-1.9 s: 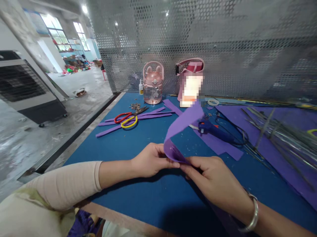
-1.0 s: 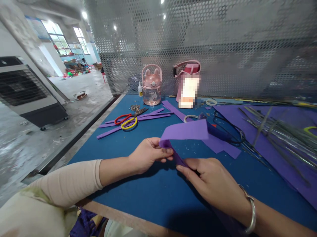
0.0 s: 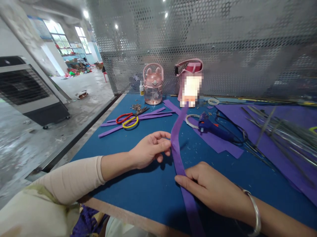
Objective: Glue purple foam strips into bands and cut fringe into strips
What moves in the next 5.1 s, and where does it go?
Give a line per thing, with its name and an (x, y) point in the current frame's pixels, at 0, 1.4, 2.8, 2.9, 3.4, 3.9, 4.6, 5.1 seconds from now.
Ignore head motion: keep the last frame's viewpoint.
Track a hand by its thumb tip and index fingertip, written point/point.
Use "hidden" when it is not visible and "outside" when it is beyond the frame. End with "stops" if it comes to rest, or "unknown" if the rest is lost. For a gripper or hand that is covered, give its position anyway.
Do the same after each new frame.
folded purple foam strip: (180, 171) (192, 176) (190, 180) (190, 180) (191, 177) (186, 151) (182, 159) (181, 158)
blue hot glue gun: (215, 129) (230, 117) (217, 133) (217, 123) (210, 126) stops
left hand: (175, 142)/(171, 140) (165, 141)/(171, 142) (166, 157)/(169, 157) (166, 157)/(168, 156) (170, 154)/(168, 153) (188, 165)/(185, 158) (184, 150)/(175, 152) (179, 146)/(169, 149)
right hand: (174, 174)/(198, 192) (227, 125)/(227, 111) (214, 140)/(206, 134) (215, 130)/(210, 120) (190, 163)/(205, 168) (185, 156)/(193, 172) (181, 163)/(193, 180) (182, 165)/(197, 182)

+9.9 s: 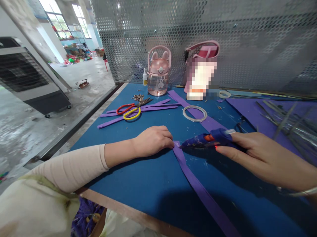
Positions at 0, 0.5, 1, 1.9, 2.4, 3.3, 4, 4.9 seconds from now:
folded purple foam strip: (198, 186) (200, 184) (198, 185) (206, 171) (190, 159) (189, 162) (184, 164) (181, 140)
blue hot glue gun: (210, 140) (216, 140) (222, 140) (216, 122) stops
left hand: (174, 146)/(173, 147) (174, 146)/(171, 147) (173, 146)/(172, 147) (176, 135)/(176, 117) (193, 156)/(185, 155) (192, 153)/(176, 148) (182, 145)/(159, 145) (159, 104)/(158, 111)

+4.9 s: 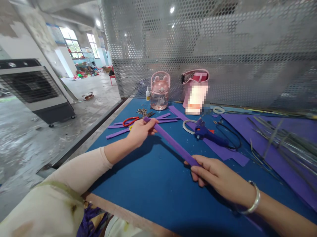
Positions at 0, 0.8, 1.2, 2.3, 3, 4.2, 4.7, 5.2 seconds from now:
folded purple foam strip: (181, 151) (146, 136) (145, 125) (151, 122) stops
wide purple foam strip: (210, 144) (210, 144) (210, 144) (210, 144) (210, 144) (157, 167) (172, 166) (177, 162)
blue hot glue gun: (211, 136) (211, 136) (211, 136) (207, 133) (238, 122) (224, 130) (227, 133) (227, 133)
red and yellow scissors: (134, 121) (141, 121) (141, 114) (138, 122) stops
white tape ring: (191, 126) (191, 126) (191, 126) (192, 129) (195, 128) (219, 135) (220, 137) (220, 137)
left hand: (161, 119)/(160, 125) (141, 132)/(137, 130) (139, 114)/(138, 118) (187, 130)/(188, 128) (228, 169)/(220, 162) (139, 141)/(136, 141) (158, 115)/(169, 113) (127, 140)/(127, 133)
right hand: (189, 161)/(196, 175) (156, 132)/(158, 128) (147, 125)/(149, 123) (208, 139)/(208, 131) (227, 126)/(226, 125) (220, 134)/(225, 128) (181, 177)/(176, 155) (210, 168)/(216, 169)

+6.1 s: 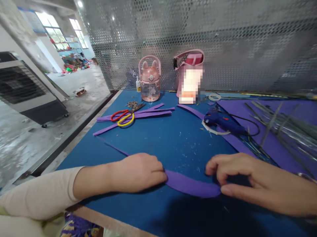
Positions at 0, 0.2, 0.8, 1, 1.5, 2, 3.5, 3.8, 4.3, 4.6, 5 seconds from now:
wide purple foam strip: (166, 176) (174, 189) (165, 171) (166, 170) (165, 170) (165, 171) (162, 170) (162, 170) (159, 160) (162, 162) (162, 163)
left hand: (162, 177)/(163, 177) (167, 195)/(167, 194) (165, 174)/(160, 167) (165, 174)/(161, 166) (165, 175)/(161, 166) (166, 176)/(161, 165) (163, 176)/(157, 166) (163, 176)/(156, 167) (159, 164)/(154, 158) (168, 187)/(164, 165) (168, 182)/(163, 162)
right hand: (214, 179)/(216, 183) (197, 180)/(182, 160) (186, 159)/(182, 157) (187, 156)/(185, 158) (187, 165)/(186, 169) (190, 169)/(188, 172) (185, 163)/(184, 168) (195, 159)/(194, 162) (209, 157)/(199, 157) (196, 186)/(192, 174) (190, 174)/(186, 172)

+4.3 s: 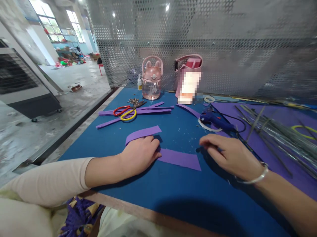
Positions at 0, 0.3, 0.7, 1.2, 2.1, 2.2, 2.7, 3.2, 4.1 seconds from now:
wide purple foam strip: (158, 154) (162, 155) (162, 155) (167, 153) (165, 157) (165, 157) (163, 156) (151, 138) (150, 148)
left hand: (160, 155)/(155, 150) (169, 174)/(165, 156) (168, 170)/(163, 154) (163, 156)/(159, 157) (165, 157)/(160, 159) (165, 155)/(160, 158) (169, 157)/(169, 162) (168, 162)/(165, 164) (150, 150)/(148, 148)
right hand: (204, 148)/(195, 149) (193, 172)/(189, 163) (188, 163)/(184, 162) (185, 165)/(183, 157) (190, 161)/(201, 172) (190, 161)/(203, 171) (192, 162)/(193, 168) (181, 161)/(191, 169) (198, 168)/(199, 165)

